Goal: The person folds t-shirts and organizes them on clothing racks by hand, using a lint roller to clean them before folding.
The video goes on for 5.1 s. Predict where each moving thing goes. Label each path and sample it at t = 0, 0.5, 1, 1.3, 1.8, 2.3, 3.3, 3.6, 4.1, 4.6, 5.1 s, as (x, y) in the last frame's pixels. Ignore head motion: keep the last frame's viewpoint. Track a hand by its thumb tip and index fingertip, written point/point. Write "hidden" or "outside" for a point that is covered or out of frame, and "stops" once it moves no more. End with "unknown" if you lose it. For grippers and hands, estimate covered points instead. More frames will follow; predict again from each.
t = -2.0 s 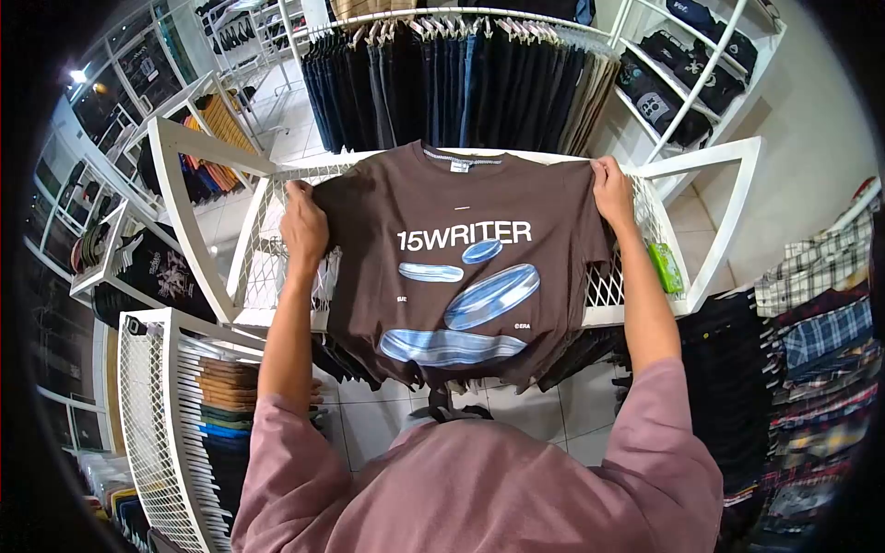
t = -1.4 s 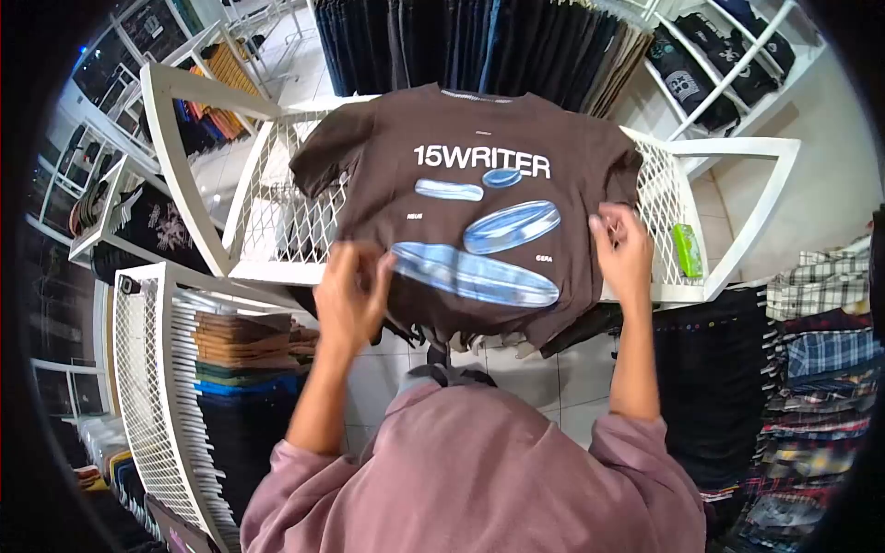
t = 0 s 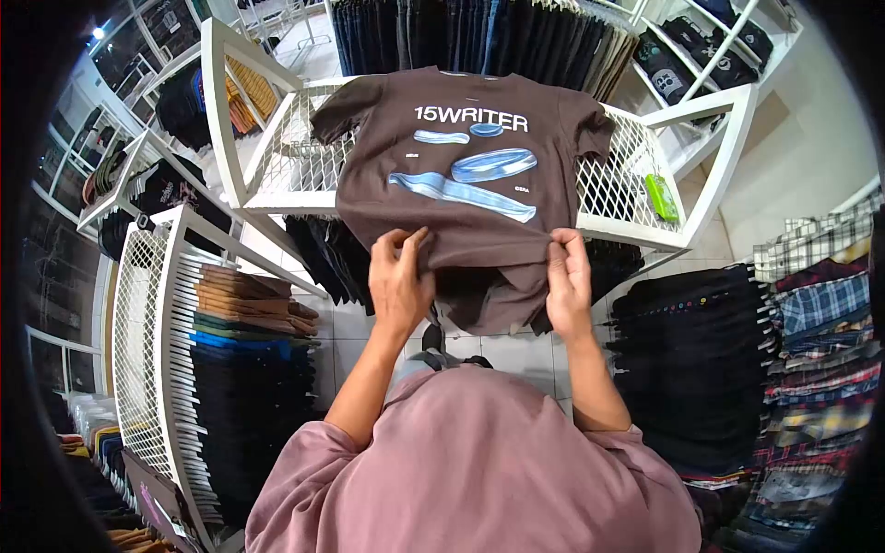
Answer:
brown 15WRITER t-shirt: (463, 177) (465, 172) (461, 146) (464, 155) (463, 158) (470, 157) (470, 149) stops
white clothes hanger: hidden hidden (425, 186) (423, 180) (482, 191) (470, 192) (252, 308) (226, 285) (210, 273) (208, 269) (208, 264)
left hand: (420, 272)/(422, 228) (400, 228)/(387, 182) (403, 174)/(415, 162) (399, 187)/(402, 173) (399, 184)/(403, 163) (401, 184)/(399, 162) (250, 321)/(251, 307) (239, 300)/(220, 288) (242, 300)/(234, 286) (243, 301)/(238, 287) (249, 298)/(242, 283)
right hand: (550, 244)/(545, 240) (522, 229)/(519, 215) (458, 161)/(476, 153) (419, 177)/(438, 169) (477, 242)/(495, 224) (494, 271)/(503, 241) (360, 290)/(349, 272) (315, 304)/(305, 292) (270, 291)/(263, 281) (268, 292)/(262, 281) (268, 285)/(263, 275)

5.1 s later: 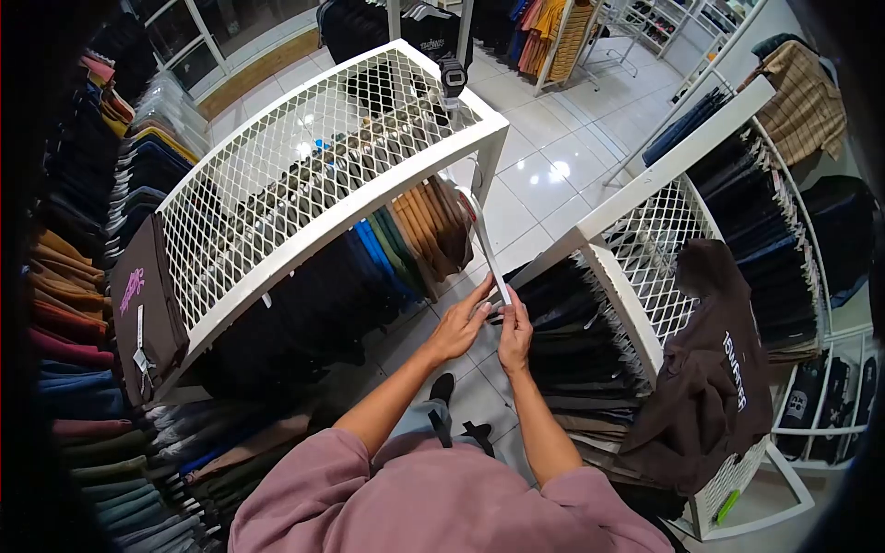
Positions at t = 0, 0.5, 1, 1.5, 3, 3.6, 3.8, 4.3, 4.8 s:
white clothes hanger: (472, 210) (479, 211) (472, 215) (465, 211) (461, 212) (457, 194) (459, 204) (487, 229) (482, 212)
left hand: (488, 305)/(489, 275) (495, 316)/(498, 288) (485, 311)/(490, 286) (479, 302)/(481, 278) (479, 283)/(475, 261) (465, 246)/(468, 237) (476, 276)/(480, 264) (510, 351)/(516, 330) (494, 291)/(495, 273)
right hand: (509, 305)/(509, 285) (515, 319)/(516, 298) (508, 318)/(508, 298) (499, 310)/(500, 289) (489, 280)/(491, 263) (478, 245)/(480, 229) (494, 284)/(495, 265) (529, 352)/(531, 330) (507, 295)/(511, 275)

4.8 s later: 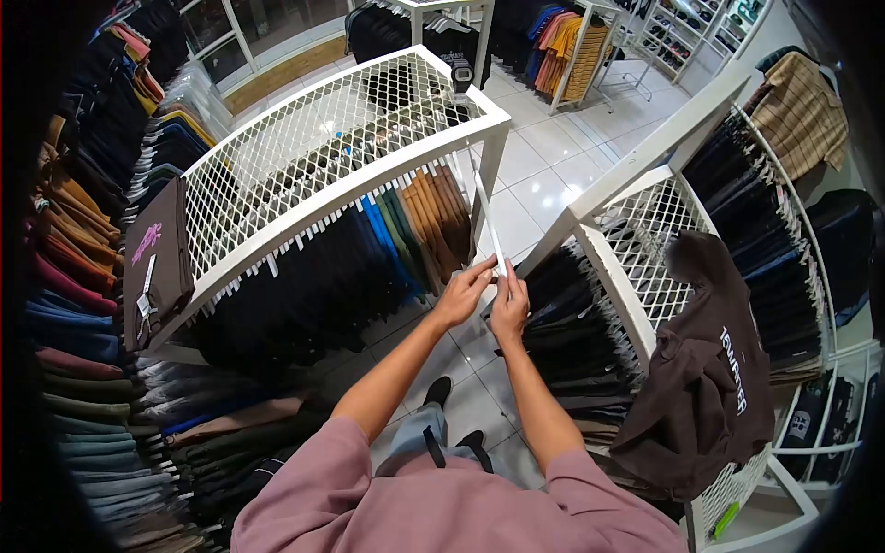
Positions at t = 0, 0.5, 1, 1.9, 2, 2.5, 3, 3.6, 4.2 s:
brown 15WRITER t-shirt: (701, 371) (701, 371) (701, 371) (701, 371) (701, 371) (701, 371) (688, 380) (676, 390) (677, 386)
white clothes hanger: (483, 196) (480, 204) (470, 167) (467, 179) (467, 179) hidden hidden hidden hidden
left hand: (490, 271)/(493, 256) (490, 271)/(491, 261) (472, 209)/(476, 199) (463, 242)/(467, 232) (467, 256)/(472, 245) (600, 348)/(616, 332) (689, 373)/(697, 340) (657, 338)/(644, 335) (629, 358)/(617, 351)
right hand: (502, 277)/(508, 259) (496, 277)/(500, 261) (481, 202)/(485, 191) (488, 227)/(500, 214) (492, 243)/(501, 228) (624, 393)/(635, 379) (704, 473)/(715, 479) (694, 513)/(691, 506) (680, 509)/(677, 510)

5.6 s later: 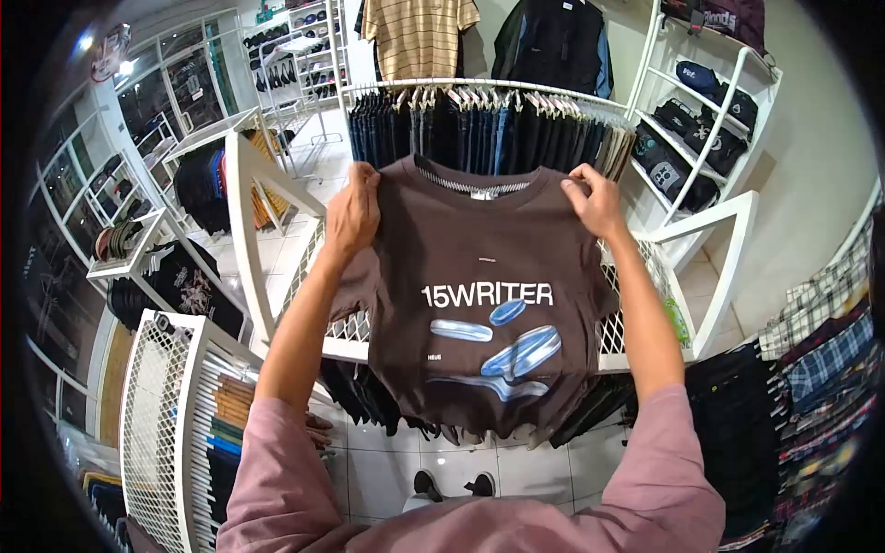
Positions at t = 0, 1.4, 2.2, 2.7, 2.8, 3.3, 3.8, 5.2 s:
brown 15WRITER t-shirt: (484, 304) (374, 407) (286, 413) (344, 402) (352, 402) (317, 386) (341, 404) (487, 264)
left hand: (372, 176)/(370, 172) (183, 416)/(174, 400) (230, 501)/(225, 422) (264, 405)/(265, 382) (257, 390)/(264, 371) (192, 332)/(203, 315) (119, 286)/(127, 270) (365, 92)/(349, 108)
right hand: (566, 181)/(575, 180) (470, 313)/(462, 311) (336, 407)/(328, 351) (351, 379)/(324, 365) (381, 386)/(362, 370) (405, 468)/(395, 446) (536, 428)/(535, 418) (637, 163)/(638, 171)

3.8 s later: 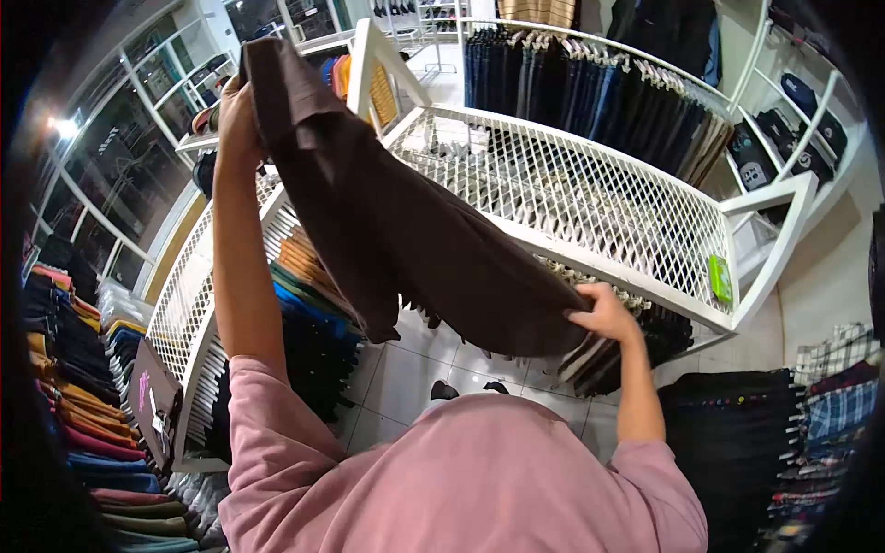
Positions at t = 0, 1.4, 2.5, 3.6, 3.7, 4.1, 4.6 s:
brown 15WRITER t-shirt: (401, 228) (565, 164) (541, 224) (542, 210) (537, 201) stops
left hand: (264, 69)/(273, 63) (483, 14)/(467, 25) (436, 130)/(454, 116) (439, 106)/(450, 106) (457, 109)/(462, 108) (468, 144)/(464, 124) (475, 140)/(482, 126)
right hand: (566, 316)/(568, 308) (712, 121)/(713, 131) (676, 206)/(681, 203) (687, 178)/(696, 175) (657, 161)/(666, 155) (506, 142)/(516, 127) (511, 144)/(514, 132)

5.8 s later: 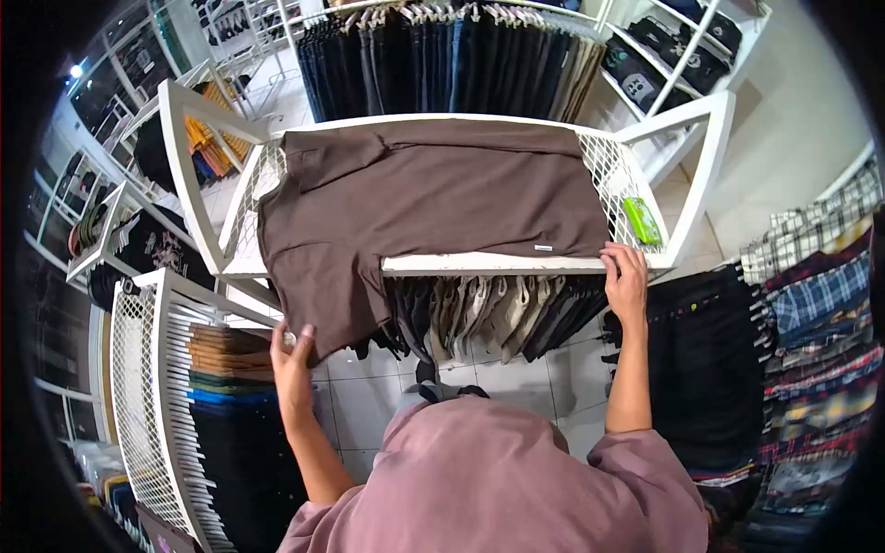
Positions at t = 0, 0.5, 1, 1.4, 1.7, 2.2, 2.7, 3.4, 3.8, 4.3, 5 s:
brown 15WRITER t-shirt: (431, 200) (435, 164) (412, 165) (393, 172) (390, 165) (423, 155) (454, 164) (378, 142) (338, 167) (329, 181) (336, 41)
left hand: (305, 328)/(294, 316) (289, 95)/(288, 90) (275, 205)/(261, 205) (266, 211)/(255, 214) (271, 216)/(253, 200) (444, 213)/(448, 190) (576, 209)/(577, 195) (414, 141)/(421, 136) (271, 196)/(275, 198) (272, 203)/(251, 222) (240, 46)/(225, 23)
right hand: (607, 257)/(607, 252) (606, 153)/(608, 148) (439, 145)/(448, 134) (382, 144)/(391, 136) (356, 142)/(351, 135) (574, 198)/(588, 189) (578, 142)/(582, 139) (481, 45)/(464, 46) (311, 92)/(316, 97) (297, 139)/(306, 131) outside

